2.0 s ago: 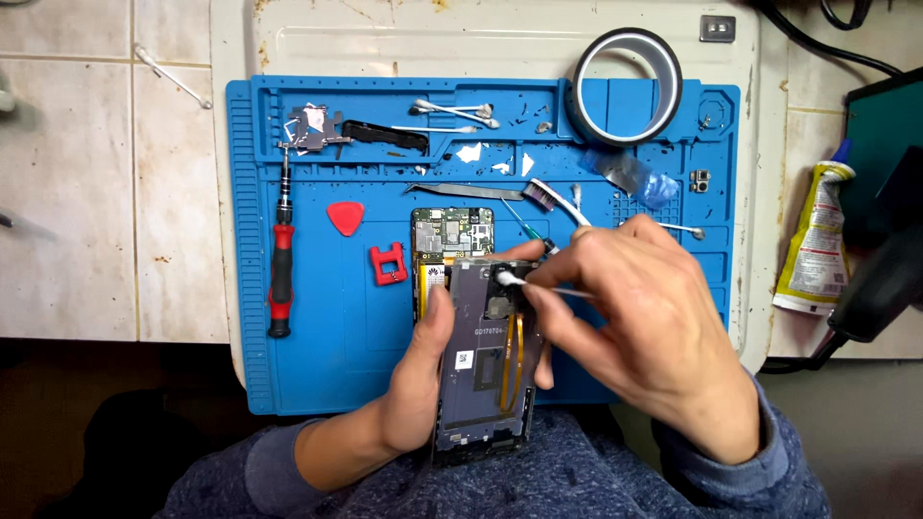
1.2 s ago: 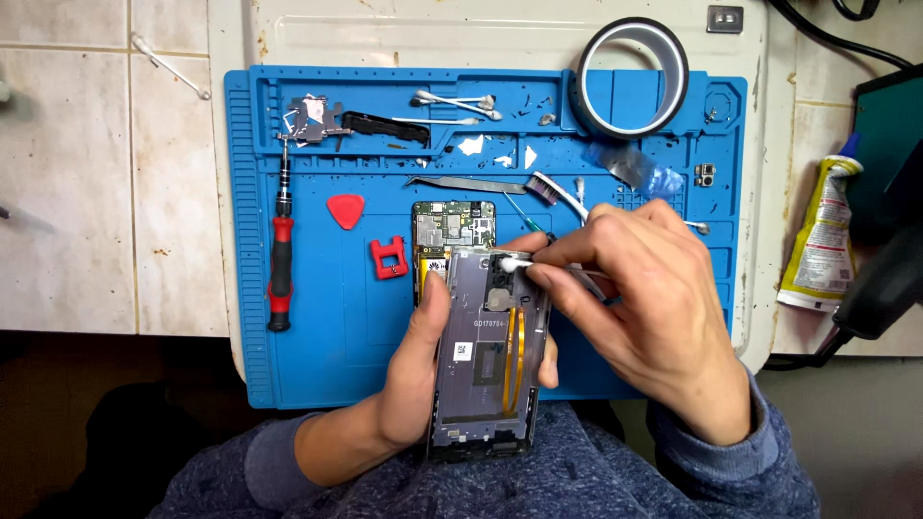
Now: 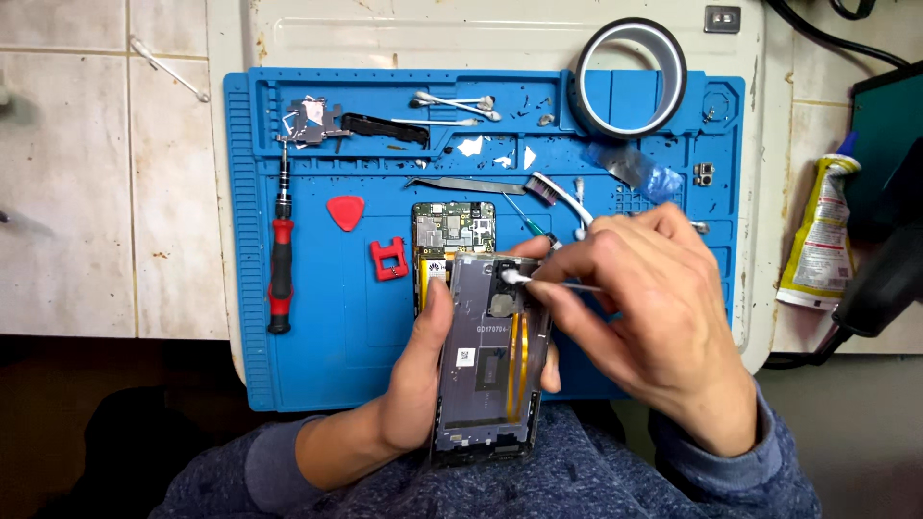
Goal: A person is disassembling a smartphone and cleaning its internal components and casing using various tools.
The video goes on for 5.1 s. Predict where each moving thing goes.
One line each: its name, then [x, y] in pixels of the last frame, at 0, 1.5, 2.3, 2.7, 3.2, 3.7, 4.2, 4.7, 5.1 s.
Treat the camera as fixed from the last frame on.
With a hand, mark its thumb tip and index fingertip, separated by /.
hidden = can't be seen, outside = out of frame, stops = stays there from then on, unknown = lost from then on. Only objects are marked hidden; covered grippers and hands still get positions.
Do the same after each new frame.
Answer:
gray phone back cover: [489, 359] [468, 337] [493, 305] [507, 361] [498, 357] [496, 349] [497, 350] stops
white cotton swab: [558, 284] [618, 247] [626, 286] [645, 268] [619, 274] [600, 281] [553, 280] [563, 270] [552, 293]
left hand: [437, 281]/[545, 245] [407, 256]/[521, 216] [544, 364]/[459, 206] [405, 258]/[526, 238] [427, 271]/[571, 294] [431, 270]/[561, 288] [432, 269]/[561, 307] [441, 276]/[567, 296] [437, 274]/[567, 339]
right hand: [534, 280]/[557, 282] [621, 271]/[626, 256] [565, 299]/[574, 301] [598, 282]/[587, 293] [572, 274]/[562, 249] [586, 287]/[585, 279] [561, 279]/[572, 282] [572, 275]/[589, 273] [560, 299]/[571, 295]

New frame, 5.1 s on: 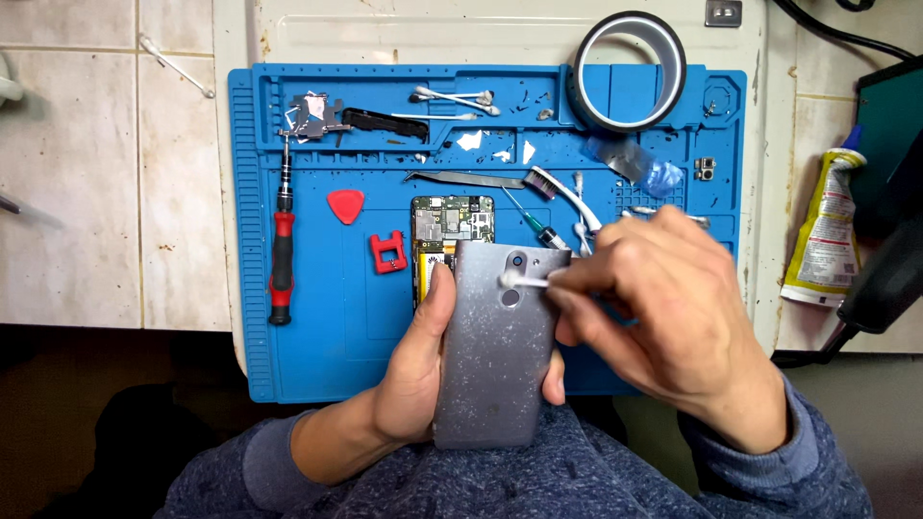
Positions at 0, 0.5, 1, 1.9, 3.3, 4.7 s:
white cotton swab: [548, 284] [549, 291] [557, 280] [590, 270] [581, 274] [572, 276]
left hand: [434, 266]/[564, 331] [440, 268]/[564, 313] [445, 271]/[563, 308] [422, 254]/[567, 256] [432, 270]/[556, 284] [435, 275]/[552, 325]
right hand: [555, 290]/[567, 286] [562, 295]/[569, 295] [561, 284]/[582, 286] [613, 260]/[612, 277] [575, 275]/[593, 276] [543, 270]/[550, 266]

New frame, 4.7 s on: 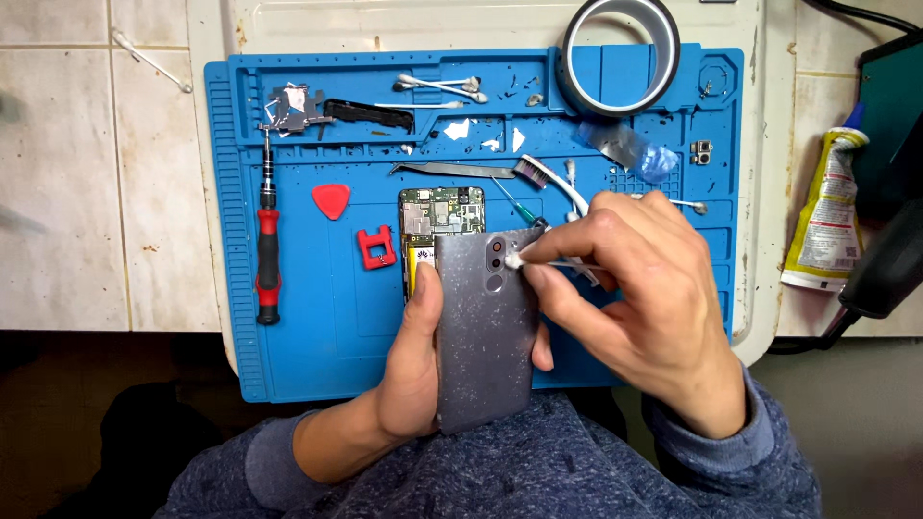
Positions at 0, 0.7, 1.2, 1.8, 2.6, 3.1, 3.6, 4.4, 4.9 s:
gray phone back cover: [487, 330] [492, 334] [490, 332] [490, 329] [478, 324] [470, 310] [484, 276] [501, 315] [499, 320]
white cotton swab: [562, 265] [544, 278] [564, 262] [549, 290] [569, 275] [595, 254] [605, 302] [624, 238] [617, 244]
left hand: [422, 267]/[544, 316] [431, 266]/[544, 339] [425, 269]/[546, 294] [425, 263]/[553, 266] [393, 259]/[545, 242] [423, 308]/[522, 218] [537, 336]/[472, 187] [430, 268]/[540, 247] [445, 270]/[568, 272]
right hand: [532, 260]/[539, 255] [507, 273]/[521, 274] [536, 254]/[560, 262] [517, 283]/[522, 288] [541, 278]/[551, 280] [610, 265]/[624, 251] [548, 318]/[564, 315] [601, 243]/[604, 272] [589, 240]/[598, 267]

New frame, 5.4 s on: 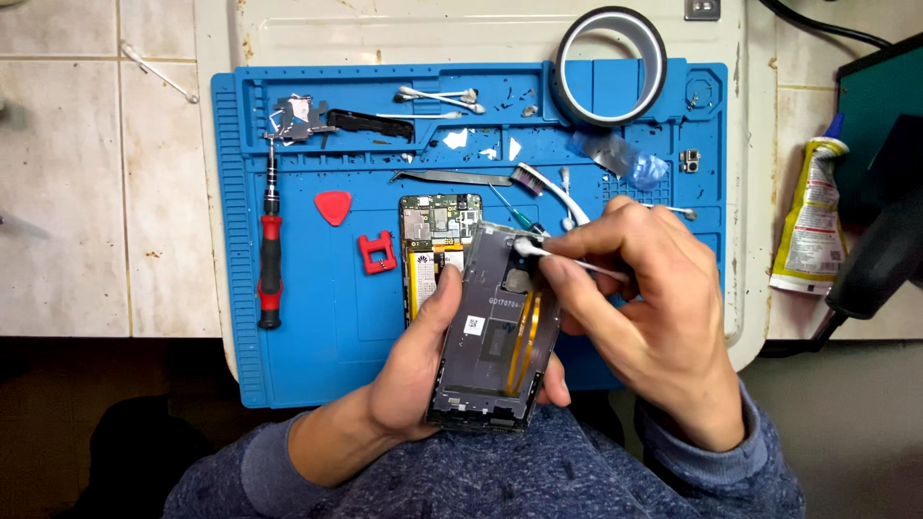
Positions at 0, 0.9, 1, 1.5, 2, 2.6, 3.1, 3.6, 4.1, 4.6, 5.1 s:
gray phone back cover: [499, 330] [462, 303] [441, 297] [427, 272] [419, 264] [420, 238] [417, 232] [408, 231] [399, 229] [406, 237] [407, 239]
white cotton swab: [573, 262] [637, 234] [647, 245] [559, 295] stops
syringe with green needle hub: [538, 229] [538, 229] [538, 229] [570, 260] [599, 262] [531, 340] [498, 336] [535, 326] [585, 317] [629, 281] [574, 286]
left hand: [451, 266]/[568, 324] [395, 251]/[513, 259] [367, 246]/[491, 238] [352, 233]/[465, 200] [338, 227]/[464, 196] [323, 200]/[467, 170] [319, 195]/[464, 165] [311, 199]/[448, 160] [306, 206]/[434, 153] [318, 209]/[439, 167] [323, 208]/[435, 169]
right hand: [550, 259]/[558, 257] [660, 231]/[653, 243] [646, 237]/[641, 240] [566, 280]/[590, 264] [581, 253]/[605, 250] [601, 330]/[617, 301] [558, 324]/[584, 308] [589, 313]/[622, 299] [629, 304]/[675, 290] [669, 287]/[695, 261] [628, 272]/[650, 254]

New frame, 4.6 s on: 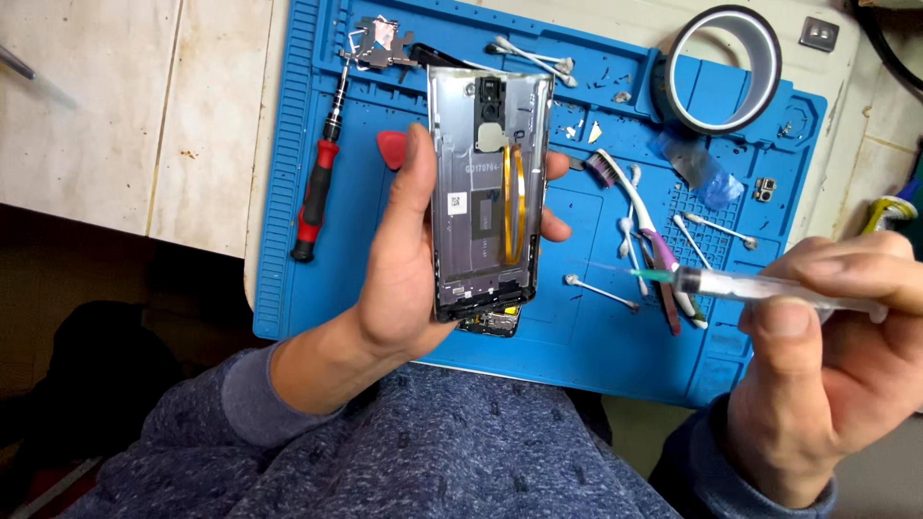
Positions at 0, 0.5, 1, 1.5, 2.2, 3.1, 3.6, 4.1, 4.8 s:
gray phone back cover: [489, 193] [487, 196] [492, 199] [498, 204] [509, 225] [521, 247] [526, 256] [526, 260] [529, 267]
syringe with green needle hub: [759, 290] [692, 283] [685, 276] [684, 276] [767, 234] [746, 228] [793, 195] [796, 205] [836, 198]
left hand: [412, 138]/[538, 127] [415, 139]/[531, 128] [418, 142]/[532, 131] [428, 147]/[542, 139] [452, 172]/[557, 163] [470, 186]/[568, 187] [474, 192]/[581, 205] [471, 190]/[584, 209] [474, 196]/[587, 217]
right hand: [761, 306]/[790, 286] [721, 282]/[744, 268] [712, 273]/[740, 264] [709, 271]/[737, 262] [794, 239]/[826, 231] [766, 222]/[798, 219] [821, 188]/[857, 185] [821, 196]/[860, 193] [862, 201]/[883, 198]

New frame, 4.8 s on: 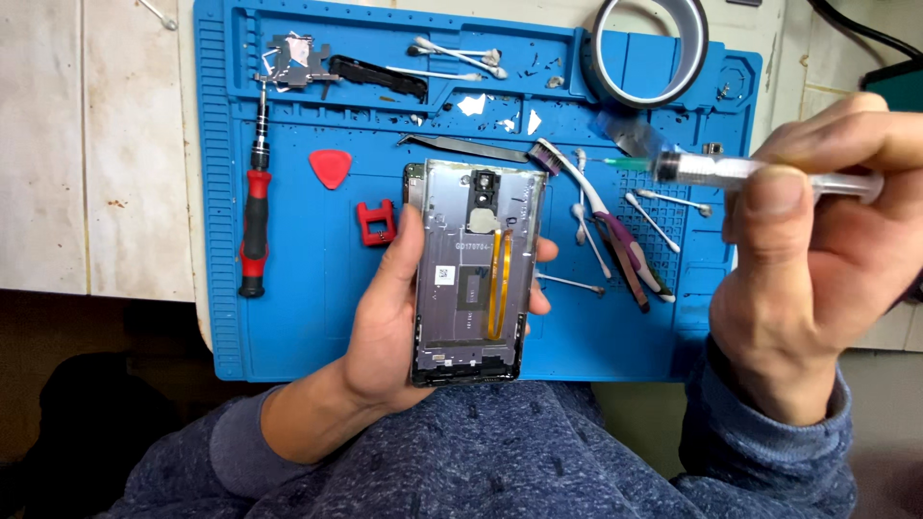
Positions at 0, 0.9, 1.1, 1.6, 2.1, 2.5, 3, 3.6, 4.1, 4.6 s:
gray phone back cover: [476, 274] [495, 296] [494, 293] [492, 294] [491, 291] [491, 279] [481, 262] [492, 271] [498, 286] [502, 288]
syringe with green needle hub: [747, 174] [648, 184] [666, 183] [676, 189] [724, 199] [658, 232] [544, 310] [585, 244] [630, 191] [632, 197]
left hand: [407, 211]/[529, 214] [429, 226]/[559, 248] [429, 227]/[553, 239] [429, 231]/[549, 241] [424, 228]/[545, 230] [427, 212]/[548, 221] [417, 193]/[535, 205] [429, 204]/[560, 229] [438, 211]/[567, 239] [442, 216]/[571, 247]
right hand: [779, 171]/[802, 162] [677, 170]/[708, 164] [697, 168]/[729, 163] [704, 171]/[736, 166] [754, 183]/[782, 176] [691, 233]/[722, 212] [570, 312]/[579, 296] [609, 234]/[634, 216] [659, 177]/[686, 169] [663, 180]/[693, 172]

